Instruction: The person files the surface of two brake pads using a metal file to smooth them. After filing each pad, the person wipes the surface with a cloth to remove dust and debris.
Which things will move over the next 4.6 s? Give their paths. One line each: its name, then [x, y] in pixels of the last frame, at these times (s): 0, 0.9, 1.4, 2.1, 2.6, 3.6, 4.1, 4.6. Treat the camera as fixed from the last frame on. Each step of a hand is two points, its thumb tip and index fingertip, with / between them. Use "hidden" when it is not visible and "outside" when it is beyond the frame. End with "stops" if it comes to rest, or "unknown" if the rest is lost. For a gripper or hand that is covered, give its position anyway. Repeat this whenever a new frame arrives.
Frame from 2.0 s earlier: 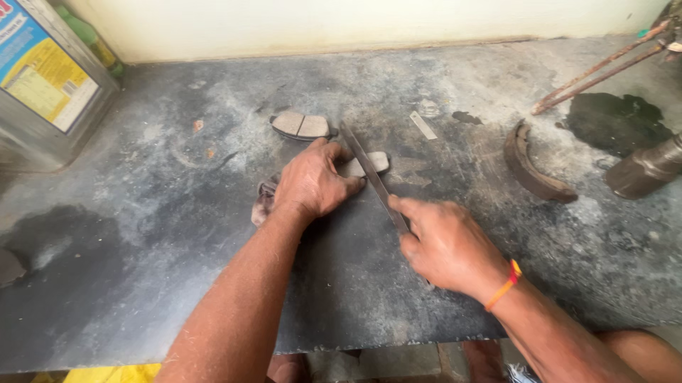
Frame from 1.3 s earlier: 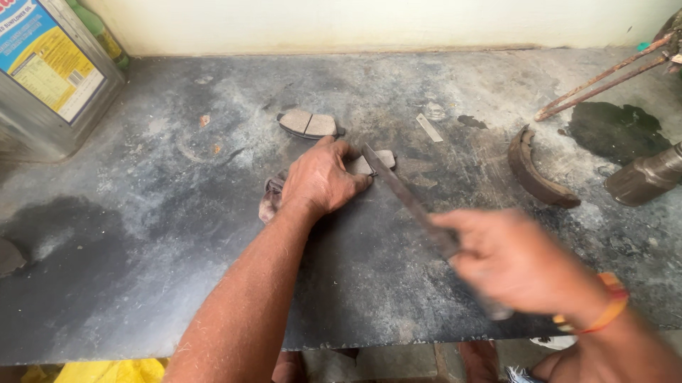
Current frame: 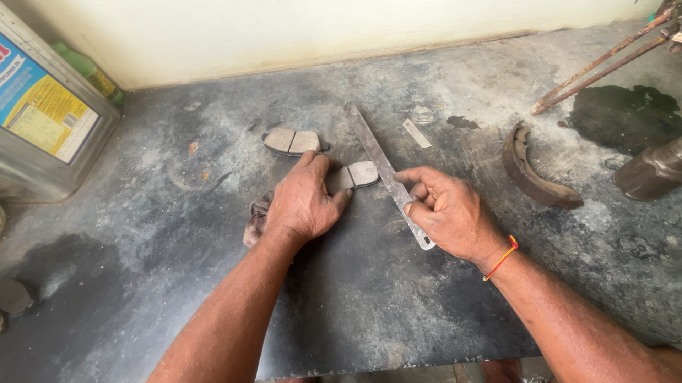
long flat metal file blade: [388, 174] [373, 180] [366, 190] [365, 195] [343, 170] [339, 170] [338, 171] [333, 162]
right hand: [409, 208]/[400, 180] [401, 220]/[385, 183] [399, 235]/[379, 198] [401, 232]/[382, 196] [380, 204]/[362, 177] [363, 195]/[355, 177] [363, 191]/[356, 175] [369, 196]/[358, 177]

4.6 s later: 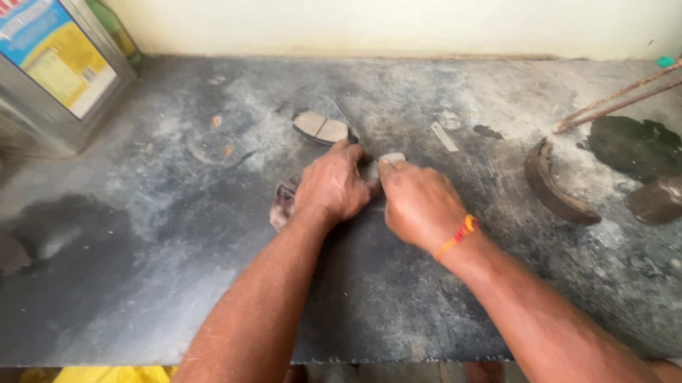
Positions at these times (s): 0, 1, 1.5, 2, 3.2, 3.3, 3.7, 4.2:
grey grooved brake pad: [379, 166] [382, 164] [380, 158] [366, 157] [374, 159] stops
long flat metal file blade: [367, 151] [383, 167] [379, 159] [358, 144] [375, 161] [375, 161] [379, 157] [374, 146]
left hand: [381, 177]/[366, 158] [381, 180]/[365, 158] [381, 174]/[362, 154] [366, 178]/[354, 154] [373, 179]/[360, 155] stops
right hand: [400, 189]/[389, 170] [410, 205]/[394, 176] [410, 206]/[395, 174] [390, 180]/[373, 149] [412, 202]/[392, 168] [406, 195]/[387, 160] [408, 196]/[394, 164] [403, 184]/[392, 153]

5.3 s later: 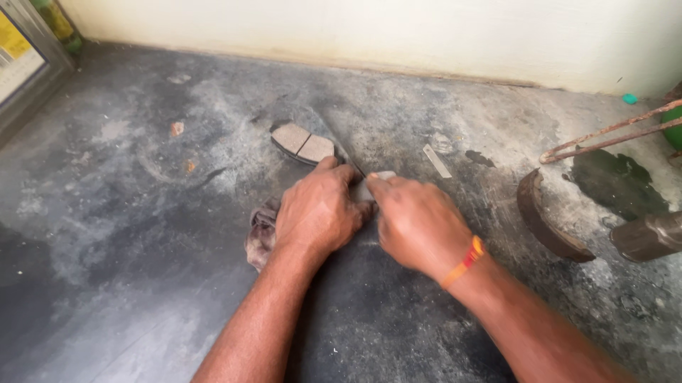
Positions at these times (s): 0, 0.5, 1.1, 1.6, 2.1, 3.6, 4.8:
grey grooved brake pad: [365, 186] [376, 186] [384, 183] [384, 179] [380, 178] hidden [381, 211]
long flat metal file blade: [359, 172] [427, 253] [440, 151] [418, 146] stops
crumpled purple-grey cloth: [262, 235] [262, 235] [262, 235] [262, 235] [262, 235] [402, 193] [371, 195]
left hand: [367, 208]/[356, 179] [378, 211]/[358, 181] [373, 203]/[370, 167] [364, 183]/[363, 169] [360, 179]/[356, 168] [400, 206]/[396, 158] [375, 199]/[362, 169]
right hand: [396, 207]/[375, 175] [483, 338]/[453, 284] [456, 180]/[455, 153] [400, 184]/[398, 171] [402, 179]/[397, 167] [394, 187]/[379, 168] [387, 192]/[374, 191]

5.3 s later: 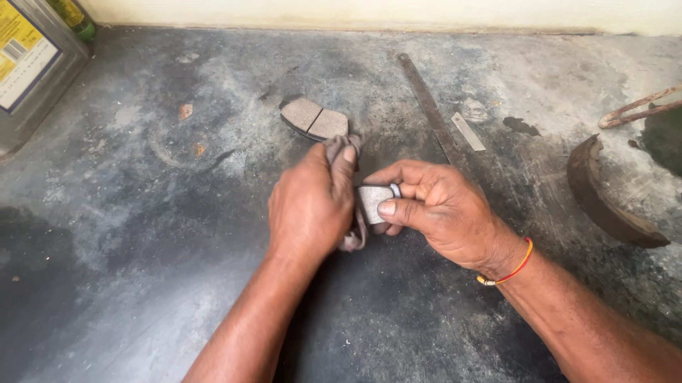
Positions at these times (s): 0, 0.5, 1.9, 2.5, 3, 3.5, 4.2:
grey grooved brake pad: [371, 203] [395, 173] hidden hidden [374, 159] [373, 179] [379, 174]
crumpled purple-grey cloth: [345, 176] [375, 149] [389, 209] [374, 190] [368, 191] [401, 185] [440, 172]
left hand: [350, 151]/[342, 165] [385, 160]/[366, 119] [379, 180]/[383, 176] [320, 143]/[391, 166] [290, 132]/[374, 152] [293, 138]/[377, 146] [359, 165]/[385, 153]
right hand: [383, 205]/[365, 189] [408, 167]/[391, 155] [395, 185]/[384, 163] [386, 181]/[379, 146] [375, 191]/[364, 188] [388, 179]/[382, 167] [438, 136]/[435, 123]

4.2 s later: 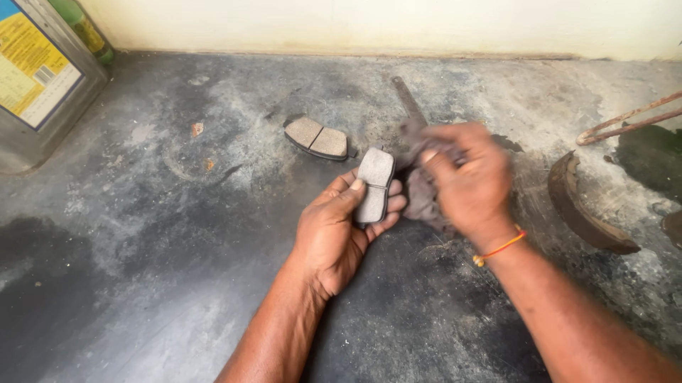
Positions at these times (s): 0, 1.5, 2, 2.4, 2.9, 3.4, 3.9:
grey grooved brake pad: [374, 185] [375, 183] [385, 172] [382, 170] [379, 197] [373, 187] [374, 187]
crumpled purple-grey cloth: [428, 183] [407, 178] [376, 193] [365, 189] [396, 185] [391, 171] [404, 200]
left hand: [356, 177]/[380, 166] [334, 159]/[387, 158] [345, 163]/[392, 170] [331, 165]/[390, 169] [361, 158]/[406, 186] [337, 160]/[389, 178] [349, 162]/[386, 174]
right hand: [426, 151]/[423, 139] [414, 171]/[403, 144] [399, 193]/[383, 185] [376, 214]/[367, 209] [410, 166]/[404, 159] [410, 171]/[403, 171] [399, 175]/[393, 165]

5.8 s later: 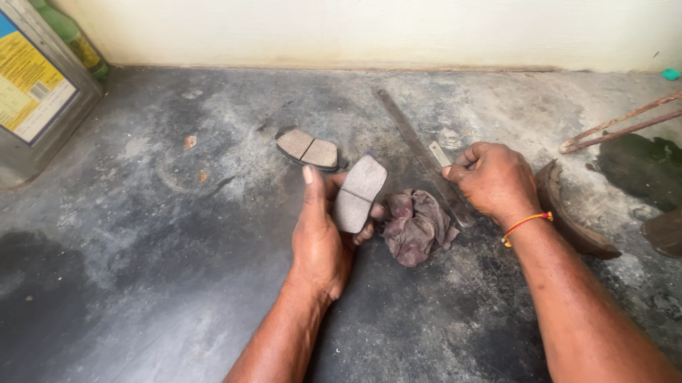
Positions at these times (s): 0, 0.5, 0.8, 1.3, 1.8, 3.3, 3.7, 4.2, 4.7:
long flat metal file blade: [422, 155] [420, 158] [422, 159] [414, 161] [407, 163] [494, 211] [495, 209] [480, 214] hidden
right hand: [446, 174]/[461, 171] [448, 175]/[458, 172] [447, 170]/[455, 165] [440, 176]/[450, 174] [423, 190]/[446, 186] [413, 198]/[411, 190] [414, 200]/[409, 192] [412, 204]/[407, 194] [438, 200]/[430, 204]

